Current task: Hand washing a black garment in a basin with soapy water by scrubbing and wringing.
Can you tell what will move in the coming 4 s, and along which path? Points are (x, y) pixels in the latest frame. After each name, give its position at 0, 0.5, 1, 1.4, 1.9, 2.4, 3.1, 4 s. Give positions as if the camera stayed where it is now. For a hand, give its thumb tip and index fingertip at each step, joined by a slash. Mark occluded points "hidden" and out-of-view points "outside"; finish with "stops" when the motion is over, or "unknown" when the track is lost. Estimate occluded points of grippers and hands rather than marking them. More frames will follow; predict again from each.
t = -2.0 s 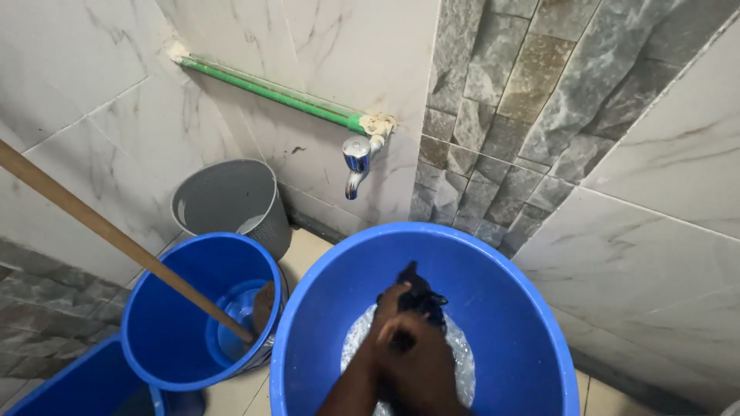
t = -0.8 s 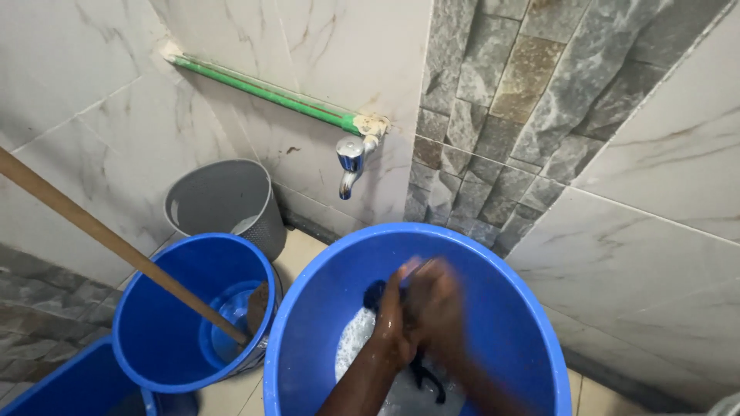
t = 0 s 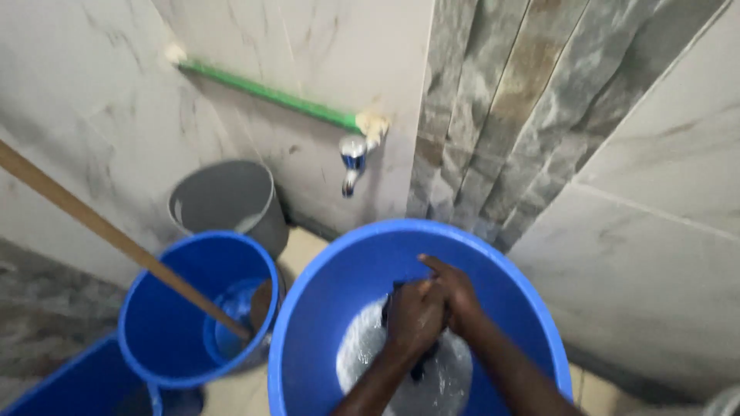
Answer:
black garment: (421, 329) (401, 325) (427, 321) (429, 311) (436, 309) (418, 331) (409, 304) (431, 337)
left hand: (441, 292)/(445, 306) (404, 279)/(424, 294) (407, 284)/(409, 286) (405, 273)/(392, 276) (406, 278)/(396, 296) (418, 269)/(425, 275) (380, 248)/(396, 240) (410, 272)/(410, 280)
right hand: (431, 268)/(438, 279) (410, 306)/(409, 300) (419, 293)/(428, 300) (455, 242)/(466, 277) (472, 233)/(464, 260) (427, 334)/(425, 293) (454, 260)/(452, 269) (407, 258)/(418, 272)

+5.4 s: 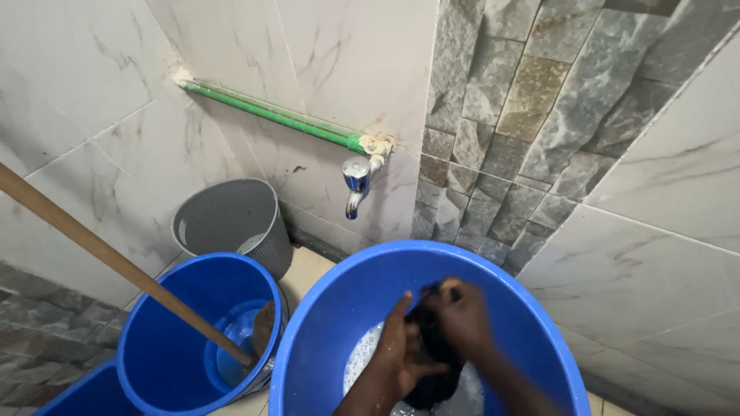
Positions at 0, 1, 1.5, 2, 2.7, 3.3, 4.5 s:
black garment: (434, 347) (401, 327) (433, 346) (420, 342) (424, 325) (437, 363) (442, 339)
left hand: (414, 290)/(433, 305) (408, 313)/(415, 330) (423, 294)/(436, 316) (409, 287)/(422, 293) (406, 293)/(409, 285) (431, 303)/(442, 306) (422, 294)/(424, 305)
right hand: (425, 310)/(438, 312) (401, 321)/(413, 338) (435, 311)/(427, 307) (436, 288)/(435, 310) (456, 289)/(466, 274) (418, 302)/(424, 319) (449, 273)/(446, 290)

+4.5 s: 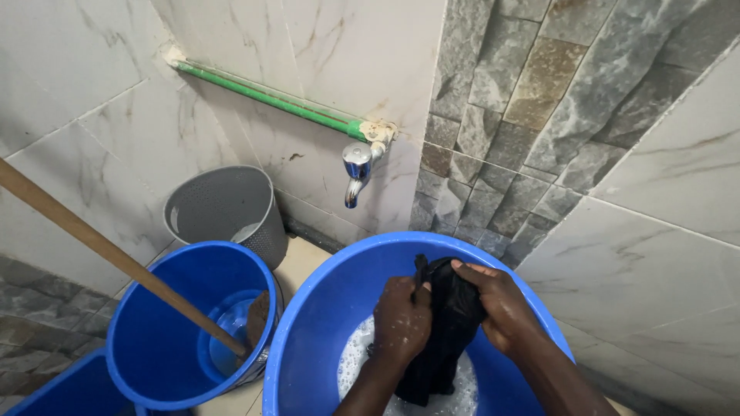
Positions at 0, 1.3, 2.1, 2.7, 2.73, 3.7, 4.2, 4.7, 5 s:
black garment: (444, 329) (441, 325) (440, 327) (436, 325) (437, 326) (423, 348) (397, 339) (423, 336) (432, 320)
left hand: (424, 284)/(426, 295) (405, 256)/(410, 280) (404, 277)/(403, 259) (393, 268)/(404, 257) (395, 268)/(405, 256) (414, 312)/(427, 323) (446, 322)/(447, 333) (409, 310)/(428, 310) (416, 312)/(413, 303)
right hand: (453, 262)/(450, 280) (471, 251)/(463, 259) (458, 262)/(492, 270) (471, 276)/(488, 265) (473, 276)/(488, 264) (406, 314)/(408, 330) (431, 297)/(439, 298) (422, 311)/(427, 308) (438, 270)/(446, 281)

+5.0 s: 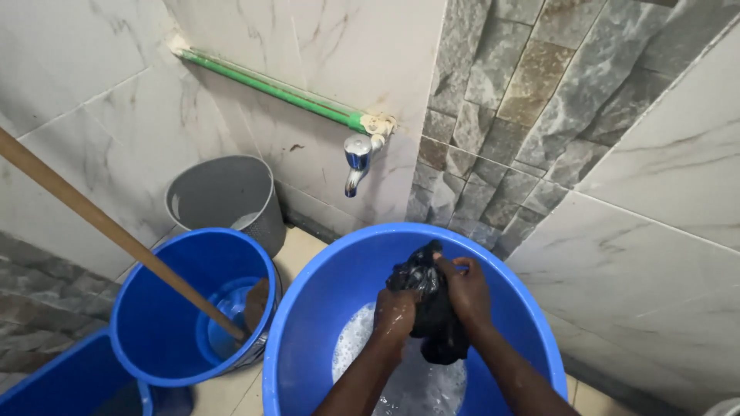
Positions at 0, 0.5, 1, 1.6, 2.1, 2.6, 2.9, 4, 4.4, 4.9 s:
black garment: (431, 303) (426, 307) (428, 340) (383, 319) (430, 316) (430, 321) (440, 346) (415, 349) (423, 339) (426, 335)
left hand: (417, 295)/(414, 287) (402, 274)/(421, 283) (422, 299)/(419, 306) (400, 289)/(400, 295) (428, 269)/(436, 273) (431, 276)/(431, 280) (440, 288)/(426, 284) (403, 270)/(409, 284) (406, 265)/(410, 277) (416, 263)/(421, 279)
right hand: (438, 256)/(446, 268) (443, 265)/(450, 266) (429, 277)/(441, 283) (390, 320)/(397, 322) (434, 255)/(425, 268) (436, 260)/(437, 260) (445, 295)/(445, 297) (417, 303)/(416, 295) (435, 289)/(434, 284) (450, 287)/(454, 288)

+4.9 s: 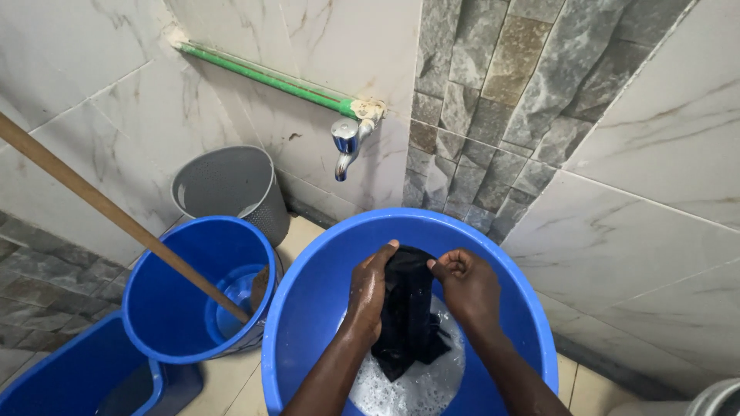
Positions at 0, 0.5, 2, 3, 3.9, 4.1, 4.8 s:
black garment: (407, 312) (410, 313) (403, 316) (403, 312) (454, 323) (448, 321) (423, 316)
left hand: (397, 243)/(403, 258) (393, 254)/(394, 267) (393, 241)/(401, 253) (384, 228)/(389, 245) (399, 262)/(393, 261) (422, 276)/(414, 264) (423, 258)/(428, 272)
right hand: (431, 266)/(436, 268) (438, 257)/(439, 259) (410, 298)/(409, 279) (419, 307)/(415, 298) (406, 295)/(402, 304) (387, 271)/(403, 300) (432, 263)/(434, 250)

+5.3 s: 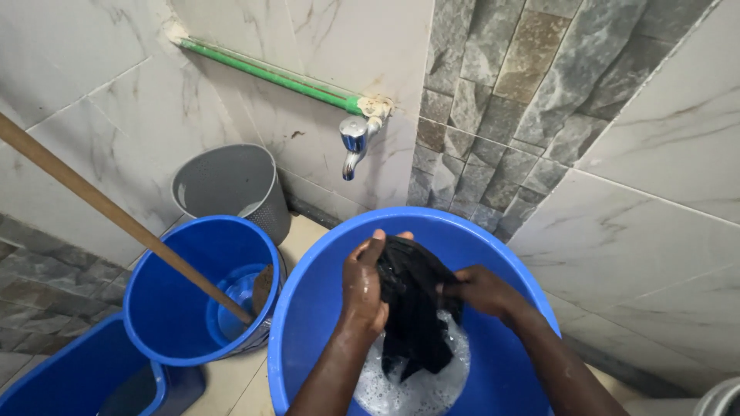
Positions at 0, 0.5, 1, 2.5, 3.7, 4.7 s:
black garment: (414, 307) (407, 305) (411, 306) (434, 287) (409, 314) (429, 304)
left hand: (384, 229)/(397, 242) (409, 260)/(411, 260) (415, 279)/(417, 289) (399, 250)/(402, 256) (415, 303)/(411, 313) (417, 286)/(419, 269)
right hand: (437, 288)/(443, 294) (413, 298)/(408, 290) (406, 287)/(410, 299) (483, 245)/(489, 232) (396, 301)/(394, 317) (445, 251)/(465, 246)

